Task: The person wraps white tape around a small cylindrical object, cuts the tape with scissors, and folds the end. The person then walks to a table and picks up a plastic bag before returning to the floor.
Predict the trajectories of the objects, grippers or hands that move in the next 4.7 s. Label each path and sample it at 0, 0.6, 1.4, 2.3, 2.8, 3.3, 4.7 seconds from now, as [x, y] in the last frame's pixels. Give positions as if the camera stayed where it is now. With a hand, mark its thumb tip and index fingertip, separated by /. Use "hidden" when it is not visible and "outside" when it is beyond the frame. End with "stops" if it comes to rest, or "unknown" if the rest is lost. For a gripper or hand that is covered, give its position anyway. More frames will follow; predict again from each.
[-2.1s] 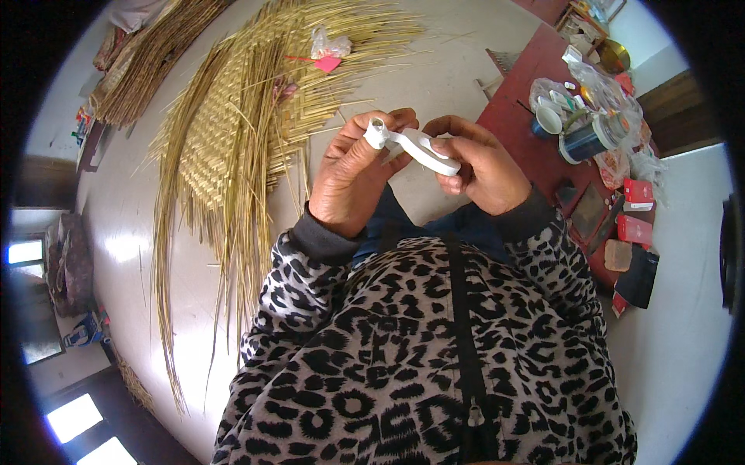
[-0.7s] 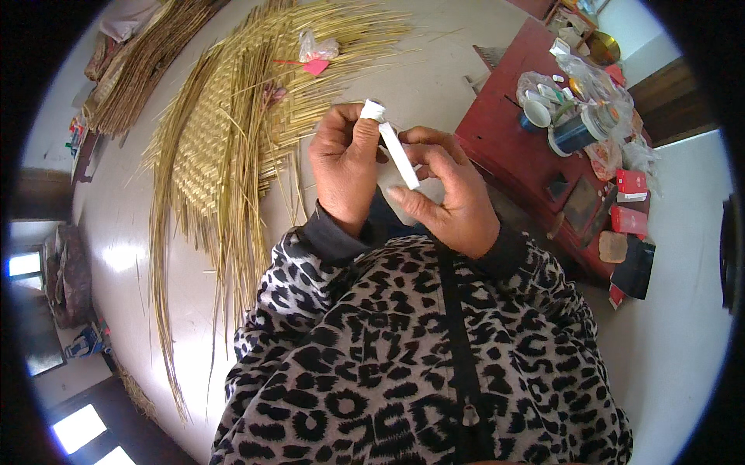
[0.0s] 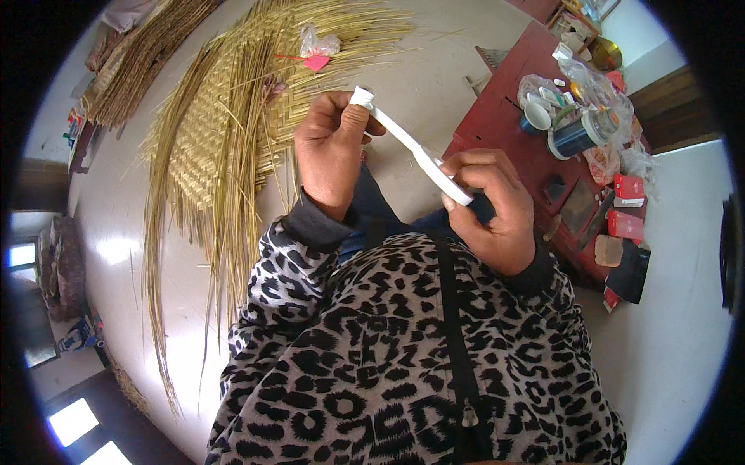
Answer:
white tape roll: [445, 178] [458, 161] [408, 98] [401, 156] [424, 160] [426, 203] [455, 233]
left hand: [360, 99]/[365, 103] [399, 125]/[392, 124] [430, 159]/[373, 83] [391, 124]/[397, 105] [369, 109]/[375, 101] [392, 118]/[395, 121] [421, 245]/[435, 217]
right hand: [452, 202]/[456, 177] [454, 173]/[461, 144] [399, 83]/[393, 66] [413, 154]/[399, 142] [441, 149]/[418, 142] [428, 196]/[415, 182] [444, 218]/[435, 213]

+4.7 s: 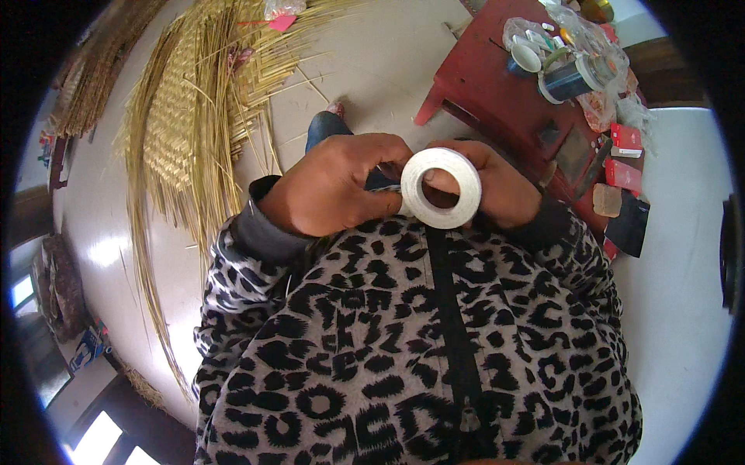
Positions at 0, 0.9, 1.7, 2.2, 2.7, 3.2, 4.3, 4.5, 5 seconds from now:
white tape roll: [440, 188] [432, 201] [434, 157] [441, 98] [415, 111] [417, 123] [431, 114] [433, 107] [442, 88]
left hand: [401, 205]/[414, 171] [404, 223]/[422, 188] [418, 226]/[440, 181] [404, 188]/[420, 103] [349, 105]/[391, 62] [350, 73]/[380, 64] [342, 83]/[368, 64] [354, 106]/[370, 72] [398, 190]/[369, 92]
right hand: [426, 171]/[414, 166] [481, 190]/[434, 191] [443, 154]/[419, 128] [454, 100]/[434, 79] [429, 109]/[411, 86] [431, 128]/[407, 118] [444, 116]/[426, 110] [441, 106]/[428, 102] [447, 88]/[437, 70]

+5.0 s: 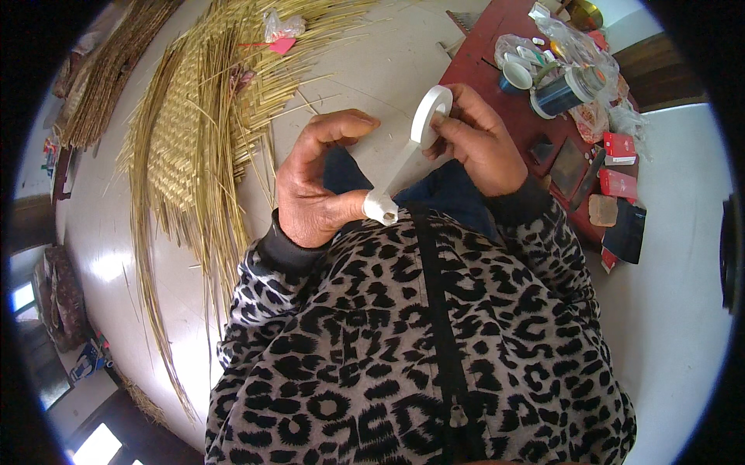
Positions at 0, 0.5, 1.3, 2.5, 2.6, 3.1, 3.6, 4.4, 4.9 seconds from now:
white tape roll: [432, 117] [426, 123] [421, 155] [446, 134] [450, 130] [449, 115] [463, 53] [467, 104] [419, 32]
left hand: [392, 216]/[365, 126] [383, 206]/[358, 120] [331, 109]/[343, 100] [366, 162]/[349, 115] [372, 181]/[345, 124] [394, 213]/[367, 147] [398, 197]/[386, 151] [382, 146]/[378, 138] [408, 183]/[395, 122]
right hand: [436, 117]/[427, 100] [432, 125]/[424, 109] [430, 160]/[413, 135] [451, 138]/[446, 107] [455, 133]/[451, 102] [454, 117]/[449, 90] [460, 58]/[451, 31] [478, 77]/[447, 31] [427, 29]/[412, 14]

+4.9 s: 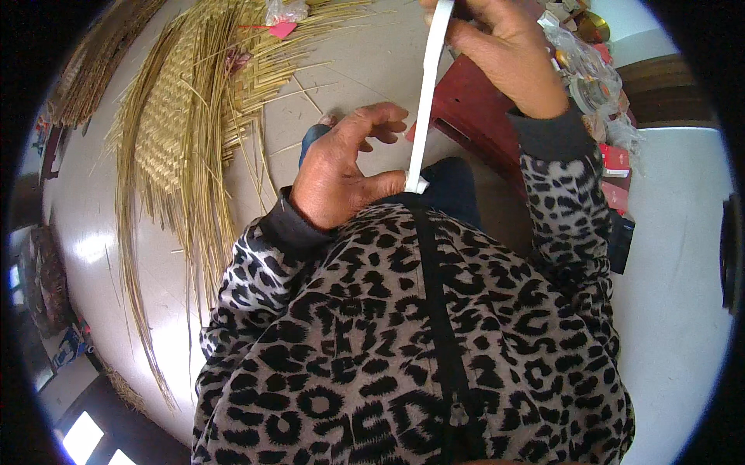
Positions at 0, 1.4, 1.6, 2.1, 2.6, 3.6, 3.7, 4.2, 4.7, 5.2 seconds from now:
white tape roll: [439, 29] [417, 130] [413, 139] [402, 163] [401, 155] [397, 156] [400, 158] [407, 160] [443, 178] [434, 182]
left hand: [409, 183]/[402, 119] [325, 81]/[343, 73] [318, 80]/[341, 70] [327, 76]/[365, 72] [336, 73]/[378, 65] [362, 77]/[370, 63] [358, 74]/[364, 60] [350, 72]/[356, 64] [366, 98]/[354, 78] [360, 90]/[353, 82]
right hand: [447, 27]/[434, 9] [417, 129]/[403, 109] [414, 137]/[398, 119] [414, 162]/[384, 130] [370, 137]/[380, 90] [383, 111]/[375, 101] [383, 112]/[376, 103] [397, 134]/[392, 129] [418, 155]/[418, 131] [413, 154]/[413, 133]

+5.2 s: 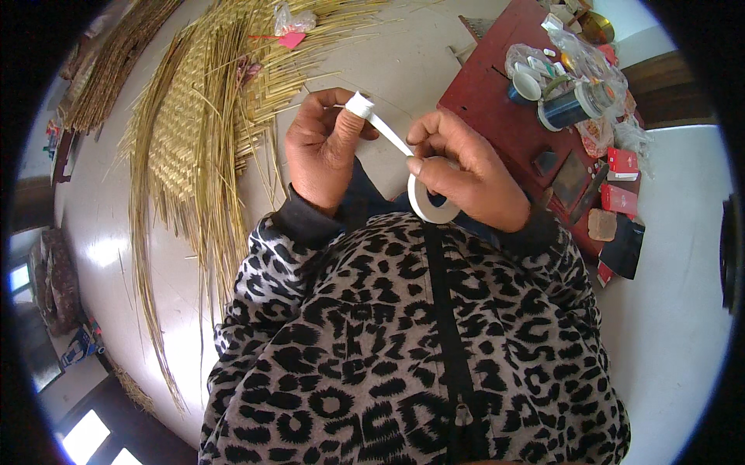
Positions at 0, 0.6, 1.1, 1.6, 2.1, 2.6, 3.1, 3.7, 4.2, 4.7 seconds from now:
white tape roll: [434, 194] [456, 139] [451, 93] [447, 142] [436, 158] [442, 132] [425, 190] [461, 234] [534, 94] [612, 71]
left hand: [361, 106]/[355, 99] [378, 168]/[371, 108] [390, 168]/[380, 131] [324, 101]/[342, 100] [273, 77]/[317, 63] [331, 152]/[383, 70] [295, 126]/[397, 63] [250, 164]/[401, 71] [348, 237]/[393, 123] [336, 136]/[351, 109]
right hand: [412, 168]/[413, 146] [437, 139]/[438, 122] [443, 99]/[429, 77] [452, 143]/[446, 125] [425, 162]/[426, 139] [426, 134]/[421, 114] [415, 206]/[394, 183] [467, 215]/[443, 206] [532, 93]/[528, 74] [615, 93]/[631, 42]

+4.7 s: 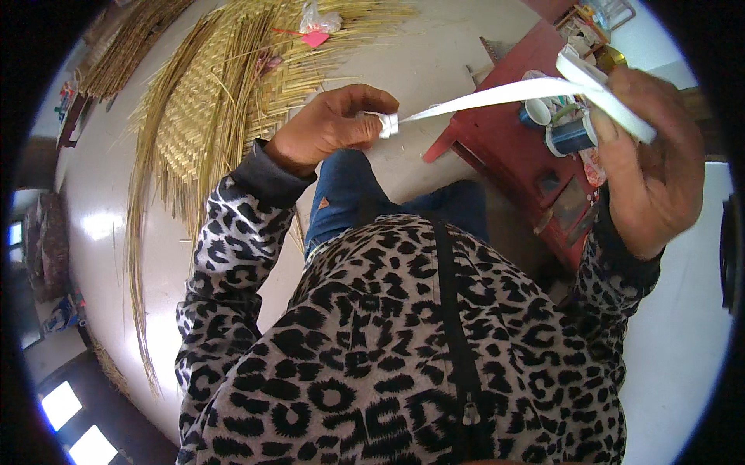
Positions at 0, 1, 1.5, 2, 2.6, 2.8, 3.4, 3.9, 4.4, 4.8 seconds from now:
white tape roll: [605, 99] [465, 189] [474, 189] [473, 211] [484, 167] [524, 118] hidden [713, 241] [632, 264] [636, 245]
left hand: [384, 125]/[393, 107] [453, 33]/[472, 27] [583, 85]/[559, 42] [556, 78]/[543, 35] [476, 122]/[507, 68] [440, 181]/[482, 93] [423, 112]/[428, 96] [380, 42]/[412, 49] [330, 43]/[384, 30] [338, 49]/[384, 31]
right hand: [607, 114]/[619, 79] [455, 198]/[457, 181] [453, 155]/[452, 97] [459, 208]/[447, 194] [478, 167]/[483, 157] [522, 114]/[527, 106] unknown

